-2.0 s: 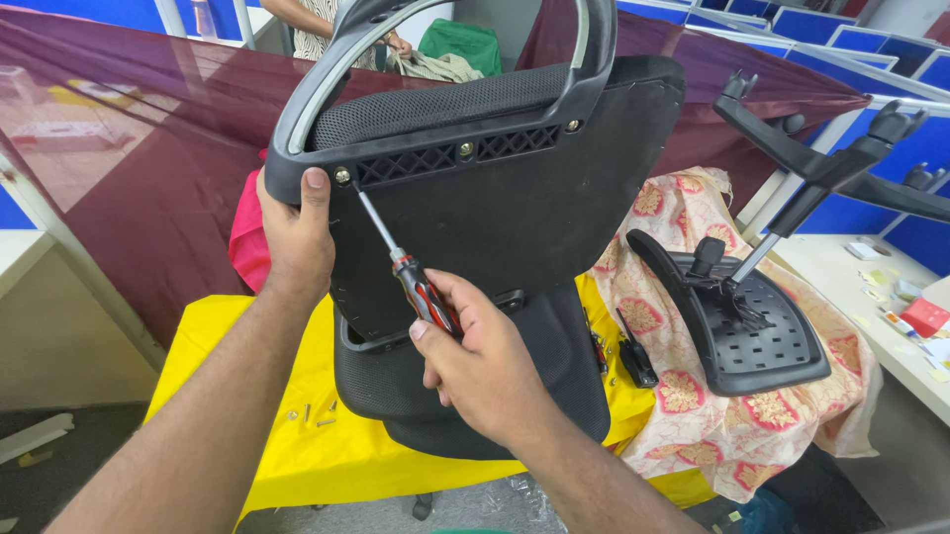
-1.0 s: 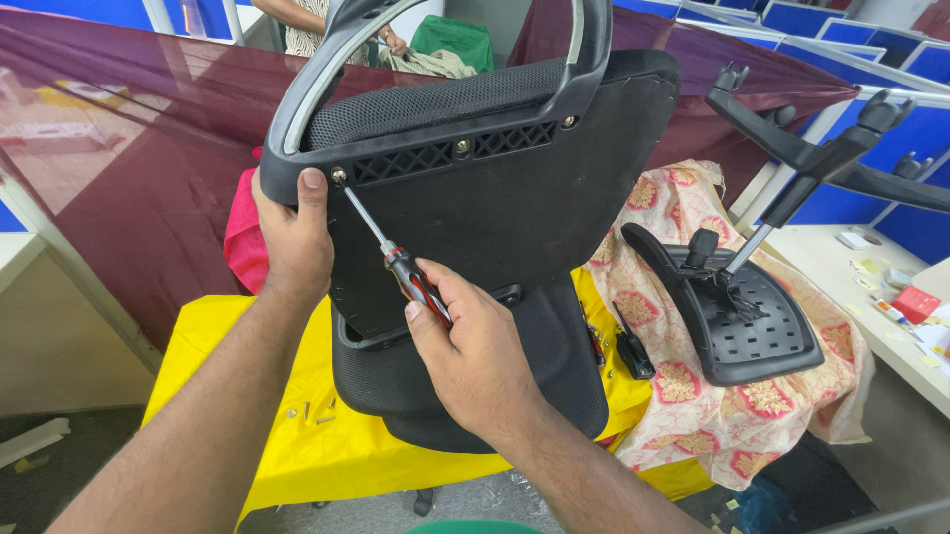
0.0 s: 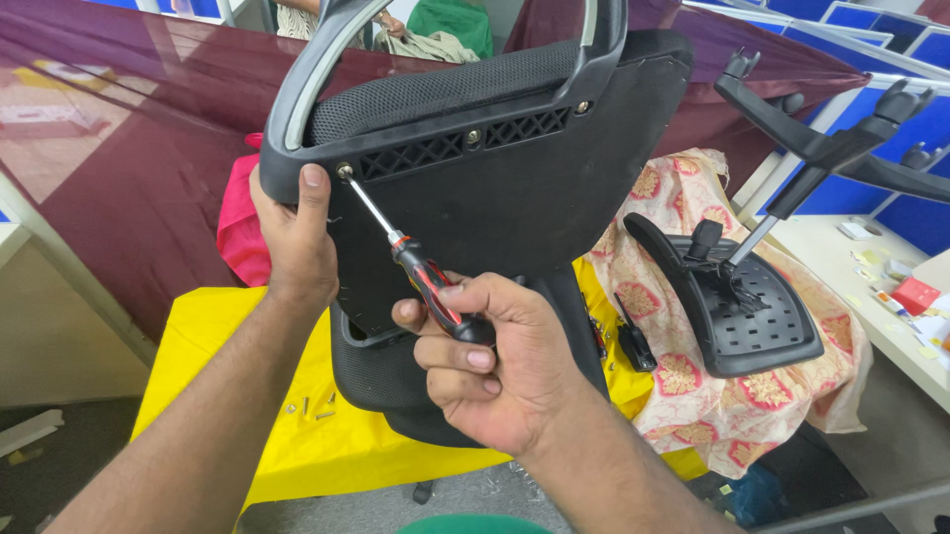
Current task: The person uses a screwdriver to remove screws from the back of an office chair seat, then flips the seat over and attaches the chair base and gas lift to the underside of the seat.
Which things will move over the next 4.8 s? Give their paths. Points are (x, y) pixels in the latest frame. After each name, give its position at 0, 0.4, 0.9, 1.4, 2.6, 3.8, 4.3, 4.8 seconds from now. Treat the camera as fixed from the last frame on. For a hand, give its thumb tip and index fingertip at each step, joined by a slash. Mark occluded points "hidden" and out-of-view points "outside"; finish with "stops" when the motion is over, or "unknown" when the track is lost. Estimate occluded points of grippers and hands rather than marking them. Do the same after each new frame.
red and black screwdriver: (413, 260) (426, 261) (421, 254) (432, 266) (426, 273) (521, 93) (523, 85) (528, 210)
black office chair seat with armrests: (482, 188) (485, 190) (480, 179) (486, 189) (481, 185) (485, 184) (491, 167) (497, 166)
left hand: (308, 173)/(295, 153) (314, 182)/(292, 155) (316, 180)/(302, 163) (343, 181)/(305, 165) (334, 186)/(304, 178) (346, 184)/(253, 164) (479, 163)/(410, 52) (485, 148)/(415, 80)
right hand: (457, 293)/(429, 285) (442, 296)/(452, 267) (455, 265)/(414, 280) (454, 307)/(449, 297) (435, 293)/(435, 272) (510, 126)/(532, 101) (508, 118)/(535, 86) (541, 253)/(533, 226)

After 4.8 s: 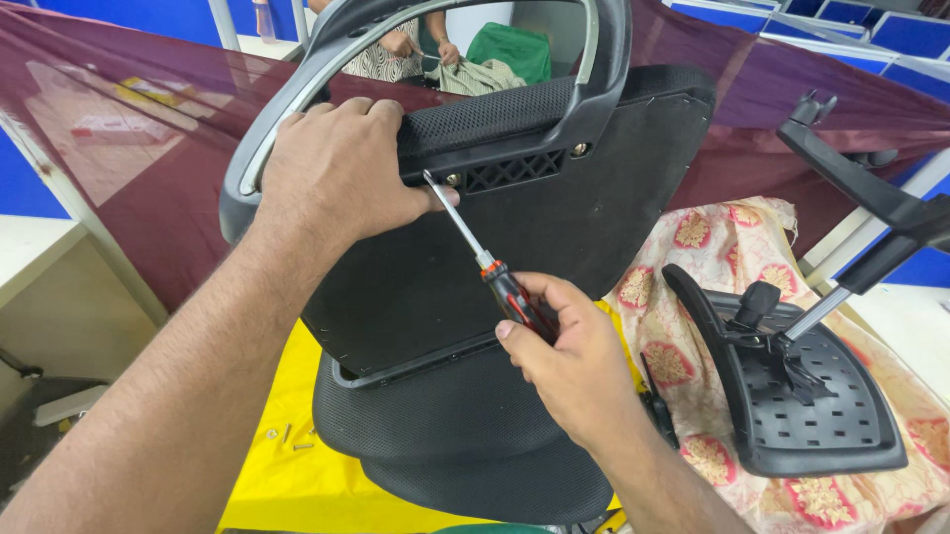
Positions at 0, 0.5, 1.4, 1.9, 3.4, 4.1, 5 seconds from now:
red and black screwdriver: (496, 276) (512, 281) (486, 275) (498, 279) (494, 280) (494, 287) (616, 251)
black office chair seat with armrests: (468, 223) (459, 226) (445, 224) (448, 230) (447, 222) (443, 229) (463, 218)
left hand: (453, 204)/(381, 127) (450, 210)/(375, 137) (421, 219)/(381, 156) (426, 217)/(379, 147) (424, 215)/(383, 157) (422, 219)/(382, 161) (433, 207)/(407, 99)
right hand: (502, 328)/(502, 293) (519, 318)/(524, 276) (518, 295)/(479, 298) (519, 318)/(515, 299) (531, 292)/(488, 307) (504, 303)/(491, 331) (623, 270)/(609, 265)

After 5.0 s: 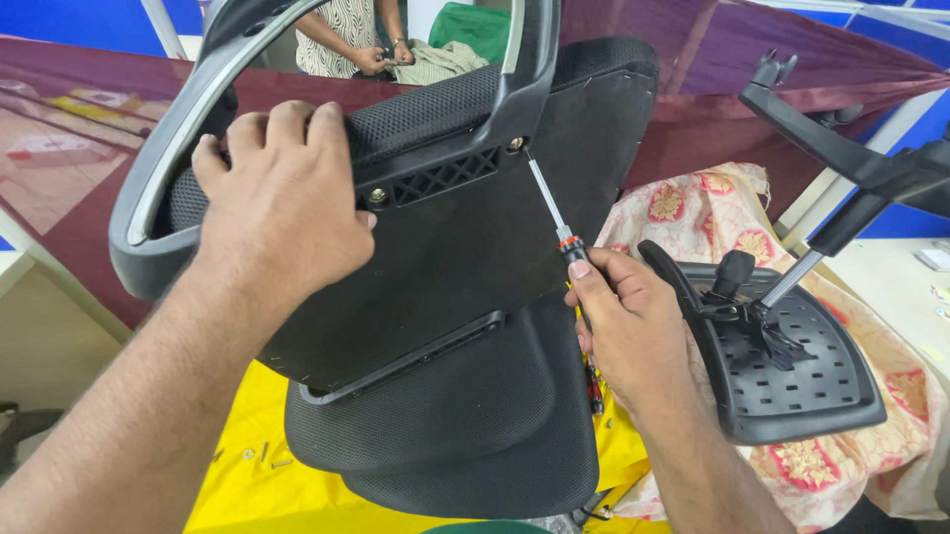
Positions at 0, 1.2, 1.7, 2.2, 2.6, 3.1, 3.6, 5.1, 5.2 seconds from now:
red and black screwdriver: (572, 248) (577, 243) (586, 234) (586, 231) (578, 240) (581, 236) (578, 236) (584, 231) (582, 229)
black office chair seat with armrests: (404, 227) (426, 218) (427, 217) (423, 217) stops
left hand: (370, 218)/(324, 103) (491, 161)/(429, 105) (495, 162)/(435, 93) (493, 159)/(432, 99) (494, 161)/(436, 97) (493, 163)/(432, 107) (494, 160)/(437, 103) (491, 165)/(441, 116) (489, 161)/(439, 107)
right hand: (579, 269)/(567, 263) (586, 262)/(567, 265) (598, 293)/(619, 230) (617, 250)/(602, 246) (591, 291)/(599, 265) (618, 277)/(602, 266) (601, 257)/(580, 268) (594, 245)/(586, 244) (605, 238)/(582, 256)

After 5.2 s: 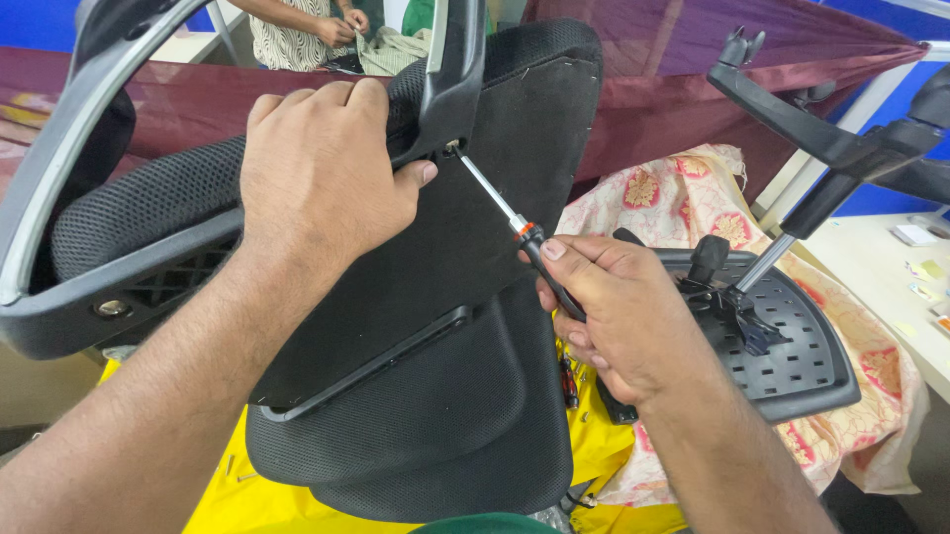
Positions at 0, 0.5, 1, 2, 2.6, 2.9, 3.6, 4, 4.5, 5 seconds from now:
red and black screwdriver: (530, 237) (527, 245) (524, 246) (531, 245) (516, 255) (530, 251) (515, 258) (519, 258) (530, 251) (518, 252)
right hand: (553, 247)/(532, 266) (560, 284)/(551, 265) (553, 263)/(519, 269) (563, 281)/(557, 259) (550, 268)/(518, 278) (550, 291)/(551, 273) (544, 294)/(525, 276) (542, 271)/(516, 304) (542, 295)/(543, 268) (558, 289)/(539, 282)

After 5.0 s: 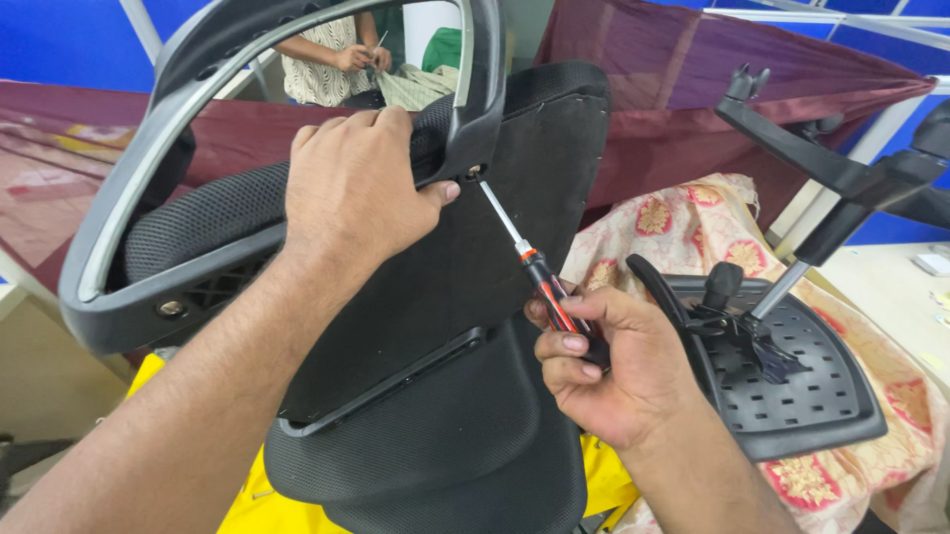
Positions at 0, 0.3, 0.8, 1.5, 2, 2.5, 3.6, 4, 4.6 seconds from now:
right hand: (571, 298)/(553, 291) (549, 314)/(552, 293) (570, 303)/(561, 294) (569, 299)/(562, 292) (561, 296)/(559, 288) (562, 298)/(557, 290) (554, 316)/(562, 284) stops

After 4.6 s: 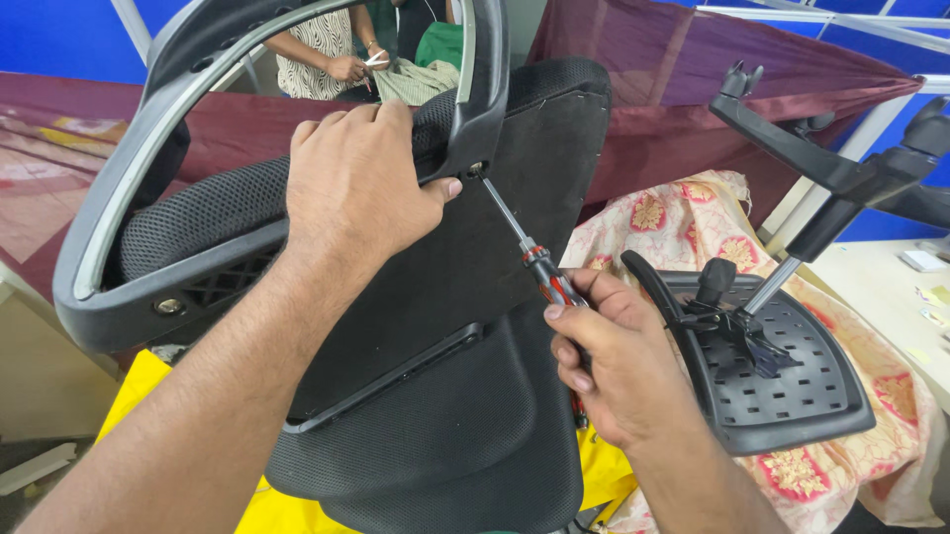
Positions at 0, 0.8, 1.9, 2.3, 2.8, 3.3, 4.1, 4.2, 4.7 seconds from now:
right hand: (555, 306)/(549, 289) (578, 288)/(548, 285) (556, 297)/(556, 278) (585, 284)/(552, 284) (543, 292)/(530, 290) (563, 306)/(560, 296) (550, 296)/(560, 272) (553, 286)/(552, 276) (554, 308)/(550, 288)

